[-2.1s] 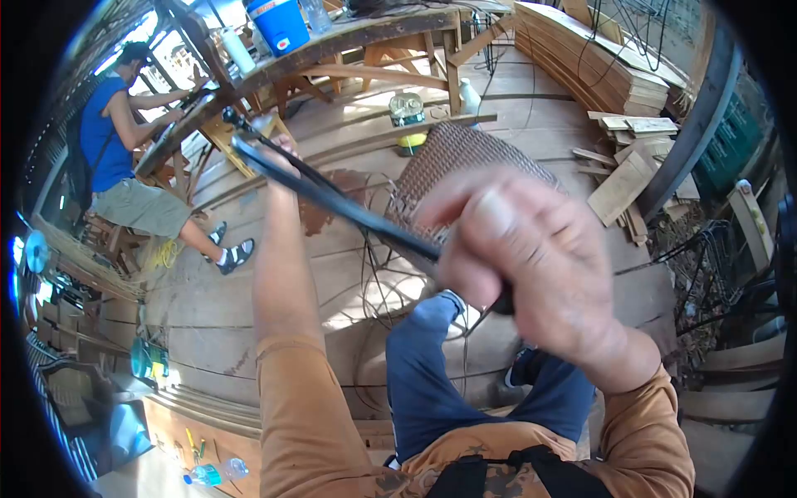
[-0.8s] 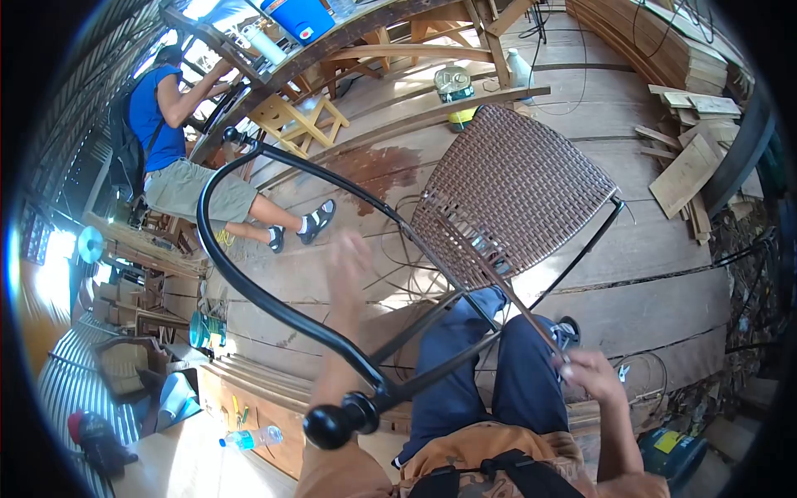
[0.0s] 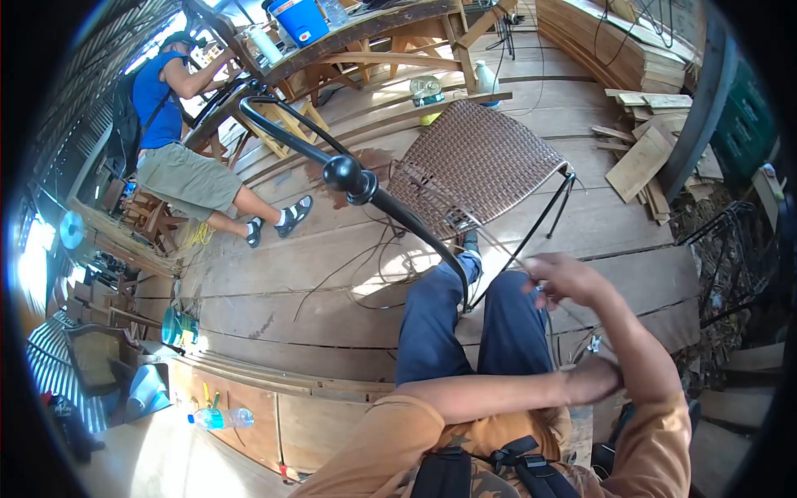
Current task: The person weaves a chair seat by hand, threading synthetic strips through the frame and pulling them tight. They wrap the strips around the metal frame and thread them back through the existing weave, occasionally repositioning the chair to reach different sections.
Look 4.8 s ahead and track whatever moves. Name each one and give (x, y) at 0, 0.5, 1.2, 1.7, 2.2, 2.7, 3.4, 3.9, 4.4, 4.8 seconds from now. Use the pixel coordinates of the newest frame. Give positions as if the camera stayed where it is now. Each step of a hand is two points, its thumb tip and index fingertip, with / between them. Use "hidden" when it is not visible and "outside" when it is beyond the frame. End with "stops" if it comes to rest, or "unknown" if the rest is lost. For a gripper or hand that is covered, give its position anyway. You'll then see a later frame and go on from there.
long brown synthetic weaving strip: (501, 247) (505, 241) (503, 239) (519, 225) (489, 218) (544, 242) (530, 242) (538, 245) (531, 266) (503, 264)
left hand: (603, 382)/(603, 382) (544, 254)/(547, 262) (526, 255)/(531, 262) (570, 327)/(573, 318) (510, 219)/(520, 225) (556, 360)/(561, 342) (319, 242)/(408, 249) (410, 241)/(451, 243) (422, 174)/(413, 179) (415, 196)/(416, 204)
right hand: (538, 265)/(539, 280) (699, 408)/(704, 408) (686, 401)/(685, 403) (545, 243)/(555, 247) (704, 337)/(707, 334) (588, 274)/(588, 276) (541, 246)/(548, 247) (553, 261)/(558, 261) (606, 282)/(609, 273) (524, 279)/(530, 285)

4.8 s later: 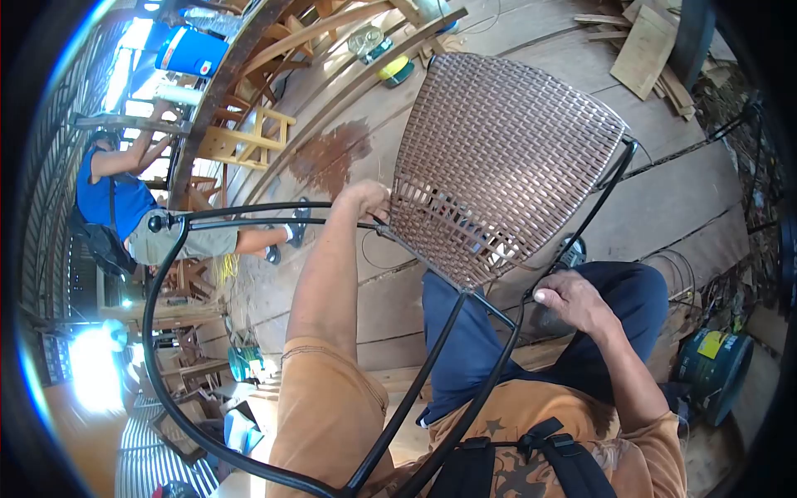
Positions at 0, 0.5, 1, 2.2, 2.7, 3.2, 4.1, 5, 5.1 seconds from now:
black metal chair with brown woven seat: (496, 172) (492, 170) (486, 164) (484, 172) (488, 176) (490, 177) (467, 236) (496, 156) (498, 156)
long brown synthetic weaving strip: (513, 264) (476, 258) (458, 245) (466, 253) (467, 256) (466, 258) hidden hidden hidden
left hand: (389, 196)/(395, 204) (393, 193)/(394, 198) (395, 193)/(394, 200) (386, 207)/(392, 206) (401, 225)/(413, 222) (407, 232)/(419, 230) (253, 275)/(278, 269) (415, 226)/(421, 241) (415, 227)/(422, 244)
right hand: (540, 291)/(549, 289) (505, 306)/(511, 304) (475, 264)/(462, 276) (521, 246)/(501, 284) (523, 245)/(505, 283) (508, 273)/(498, 301) (554, 403)/(537, 362) (461, 251)/(455, 234) (445, 254)/(442, 239)

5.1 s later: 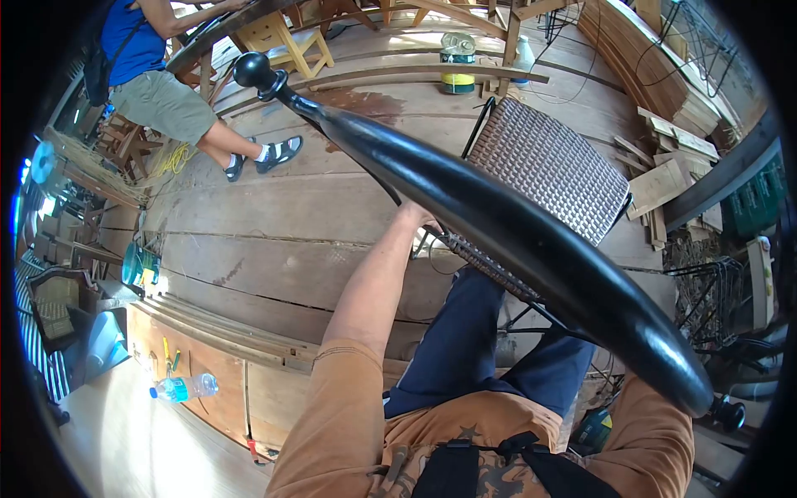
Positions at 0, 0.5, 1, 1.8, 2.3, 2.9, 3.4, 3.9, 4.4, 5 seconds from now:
black metal chair with brown woven seat: (542, 187) (523, 206) (521, 205) (528, 201) stops
long brown synthetic weaving strip: hidden (458, 224) (470, 224) (512, 214) (545, 205) (621, 190) (651, 215) (641, 233) (623, 227) (605, 194)
left hand: (452, 200)/(447, 217) (447, 217)/(444, 219) (443, 211)/(443, 215) unknown
right hand: (497, 227)/(491, 216) (481, 231)/(461, 217) (496, 231)/(495, 232) outside (707, 250)/(712, 264) (637, 199)/(632, 207) (650, 224)/(646, 218) (634, 232)/(632, 231) (625, 228)/(627, 239) (657, 258)/(655, 270)

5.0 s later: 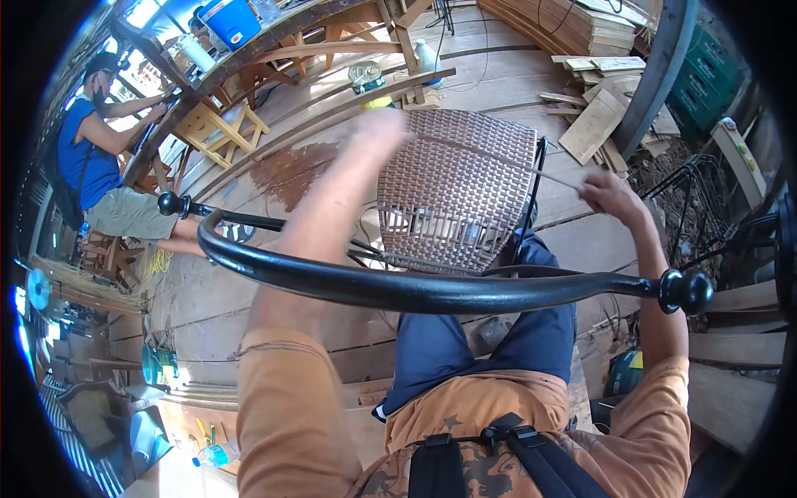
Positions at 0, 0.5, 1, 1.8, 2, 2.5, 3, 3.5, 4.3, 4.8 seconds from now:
long brown synthetic weaving strip: (498, 157) (498, 174) (521, 177) (530, 172) (488, 170) (483, 182) (470, 204) (420, 215) (412, 215) (407, 220)
left hand: (415, 137)/(394, 135) (401, 148)/(381, 142) (457, 149)/(439, 153) (525, 179)/(508, 179) (391, 148)/(377, 150) (443, 176)/(433, 168) (467, 209)/(460, 210) (394, 216)/(386, 220) (393, 226)/(387, 227) (387, 229)/(382, 227)
right hand: (581, 190)/(586, 202) (598, 208)/(604, 215) (586, 212)/(592, 213) (539, 176)/(541, 174) (585, 206)/(588, 210) (526, 198)/(529, 197) (475, 213)/(477, 216) (450, 212)/(446, 211) (434, 209)/(428, 207) (430, 226)/(421, 223)

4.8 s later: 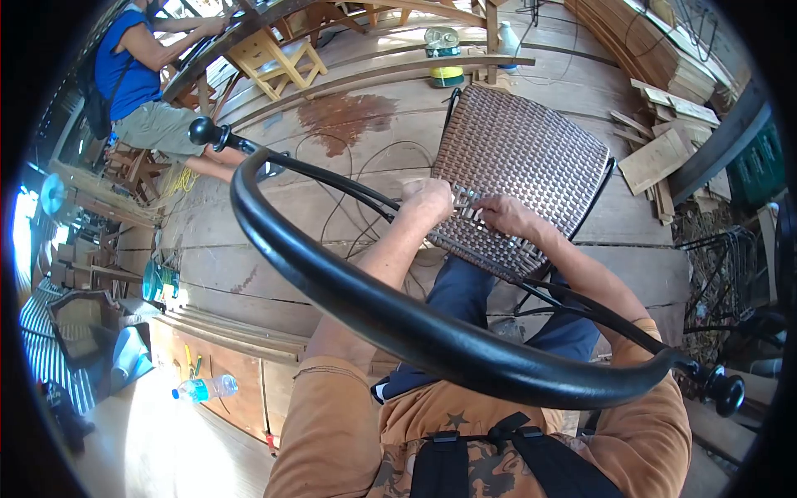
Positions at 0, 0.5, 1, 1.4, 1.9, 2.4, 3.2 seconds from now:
small metal hand tool with dark handle: hidden hidden hidden (553, 473) (548, 423) (524, 309) hidden
left hand: (441, 205)/(436, 202) (439, 204)/(439, 200) (463, 192)/(454, 188) (453, 190)/(452, 191) (458, 188)/(457, 187) (447, 196)/(446, 190) (455, 179)/(457, 177)
right hand: (486, 214)/(476, 208) (479, 215)/(475, 207) (673, 348)/(670, 340) (568, 444)/(569, 441) (538, 443)/(540, 439) (523, 313)/(528, 319) (484, 207)/(486, 221)

